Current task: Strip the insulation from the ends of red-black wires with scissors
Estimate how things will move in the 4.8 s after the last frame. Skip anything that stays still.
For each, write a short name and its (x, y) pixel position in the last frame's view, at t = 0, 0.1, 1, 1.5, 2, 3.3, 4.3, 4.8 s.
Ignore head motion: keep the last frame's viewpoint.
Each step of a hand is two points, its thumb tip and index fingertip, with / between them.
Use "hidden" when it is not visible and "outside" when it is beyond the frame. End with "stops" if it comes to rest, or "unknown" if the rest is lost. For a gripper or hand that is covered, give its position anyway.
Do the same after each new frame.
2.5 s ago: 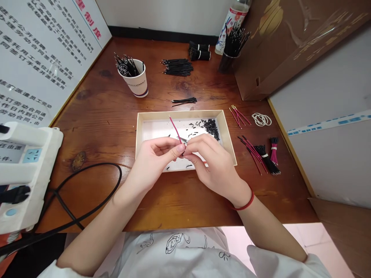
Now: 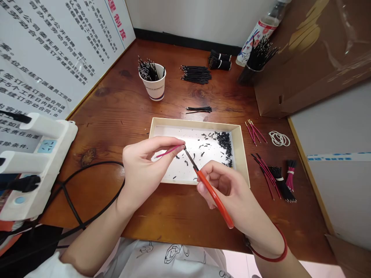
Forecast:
red-handled scissors: (210, 189) (210, 189) (238, 171) (232, 183) (237, 176) (207, 195) (211, 156) (219, 159)
red wire with black tip: (170, 151) (171, 152) (178, 164) (192, 196) (192, 167) (181, 149) (188, 160) (196, 166)
left hand: (181, 146)/(183, 144) (181, 145)/(183, 144) (202, 164)/(194, 165) (201, 171)/(206, 172) (188, 159)/(193, 159) (176, 147)/(184, 148) (186, 152)/(189, 150) (192, 159)/(201, 161)
right hand: (187, 188)/(204, 188) (187, 188)/(203, 188) (207, 165)/(226, 163) (209, 176)/(232, 176) (213, 180)/(224, 168) (185, 200)/(195, 195) (212, 154)/(207, 153) (197, 162)/(199, 162)

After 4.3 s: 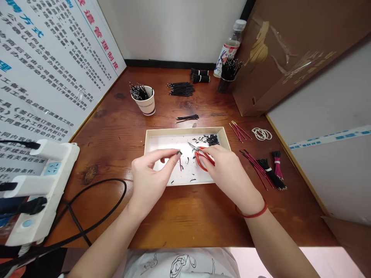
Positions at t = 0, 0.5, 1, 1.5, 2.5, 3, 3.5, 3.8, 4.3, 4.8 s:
red wire with black tip: (180, 161) (187, 165) (190, 161) (190, 166) (187, 153) (182, 150) (192, 156) (290, 122) (240, 130) hidden
left hand: (178, 155)/(180, 152) (183, 161)/(190, 161) (188, 162)/(189, 167) (189, 165)/(189, 173) (177, 160)/(177, 167) (188, 164)/(190, 170) (159, 146)/(161, 153) (179, 160)/(181, 164) (180, 160)/(181, 164) (182, 161)/(183, 166)
right hand: (201, 154)/(197, 154) (186, 161)/(188, 162) (191, 160)/(192, 163) (192, 166)/(193, 170) (220, 146)/(216, 143) (190, 165)/(196, 181) (207, 169)/(214, 187) (300, 132)/(294, 149) (240, 128)/(241, 132) (253, 160)/(254, 166)

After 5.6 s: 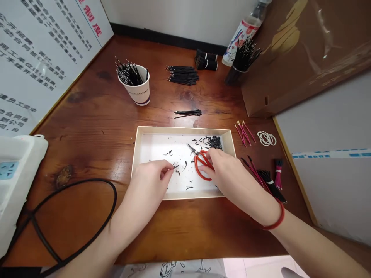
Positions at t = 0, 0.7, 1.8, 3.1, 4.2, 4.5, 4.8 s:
red-handled scissors: (202, 161) (202, 182) (203, 182) (200, 179) stops
red wire with black tip: (173, 168) (173, 168) (174, 168) (174, 193) (183, 183) (187, 180) (186, 182)
left hand: (171, 169)/(176, 173) (166, 172)/(170, 180) (167, 171)/(170, 179) (183, 175)/(186, 181) (183, 174)/(187, 173) (180, 177)/(186, 179) (181, 178)/(187, 184)
right hand: (201, 163)/(207, 166) (197, 178)/(211, 181) (200, 178)/(215, 179) (186, 170)/(183, 172) (192, 175)/(192, 181) (194, 178)/(190, 187) (191, 180)/(187, 190)

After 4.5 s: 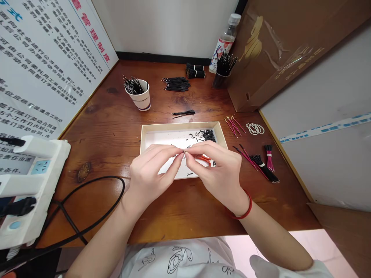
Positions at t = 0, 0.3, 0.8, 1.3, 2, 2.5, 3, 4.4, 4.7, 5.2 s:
red-handled scissors: (203, 160) (203, 160) (203, 160) (203, 160) (203, 160) (203, 160) hidden (195, 155) (208, 147) (213, 146)
red wire with black tip: (184, 154) (183, 156) (183, 154) (184, 155) (176, 149) (174, 142) (172, 143) (174, 161) (195, 142) (197, 141)
left hand: (179, 154)/(183, 154) (179, 154)/(184, 157) (181, 156)/(185, 154) (182, 157)/(184, 155) (185, 160)/(187, 161) (186, 150)/(183, 162) (188, 154)/(182, 165) (183, 153)/(178, 150) (187, 155)/(178, 153) (193, 164)/(193, 165)
right hand: (188, 152)/(185, 158) (187, 154)/(183, 160) (185, 155)/(183, 155) (186, 156)/(185, 157) (186, 156)/(188, 161) (185, 158)/(182, 166) (186, 155)/(182, 164) (183, 160)/(197, 154) (186, 147)/(208, 144) (189, 146)/(208, 142)

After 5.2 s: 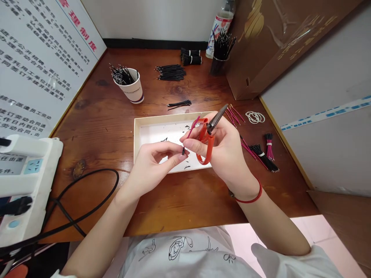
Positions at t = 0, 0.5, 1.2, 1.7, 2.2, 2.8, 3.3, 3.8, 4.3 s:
red-handled scissors: (207, 136) (194, 162) (193, 162) (193, 163) (194, 164) (194, 146) (199, 144) (204, 142) (204, 142)
red wire with black tip: (191, 131) (158, 114) (163, 114) (173, 117) (178, 127) (178, 122) (187, 131) (176, 137) (181, 134)
left hand: (188, 156)/(188, 157) (167, 136)/(167, 140) (163, 138)/(167, 141) (161, 139)/(168, 139) (160, 140)/(168, 142) (174, 146)/(176, 150) (177, 150)/(178, 151) (176, 149)/(177, 152) (179, 147)/(179, 152)
right hand: (180, 137)/(202, 132) (181, 157)/(190, 170) (178, 157)/(187, 168) (177, 170)/(188, 166) (180, 169)/(191, 166) (186, 142)/(185, 139) (184, 145)/(183, 153) (181, 150)/(181, 157) (186, 146)/(187, 153)

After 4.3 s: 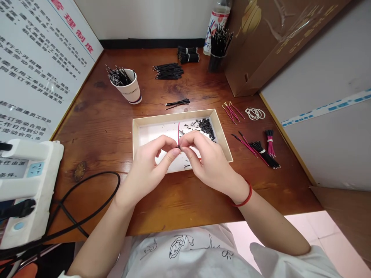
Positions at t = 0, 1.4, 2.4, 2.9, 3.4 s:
red wire with black tip: (179, 134) (178, 130) (180, 149) (176, 131) (174, 154)
left hand: (177, 146)/(178, 152) (172, 150)/(177, 157) (170, 158)/(171, 169) (175, 151)/(174, 160) (150, 140)/(154, 150)
right hand: (184, 146)/(185, 152) (183, 148)/(180, 157) (216, 123)/(211, 125) (173, 154)/(184, 166) (185, 169)/(200, 178)

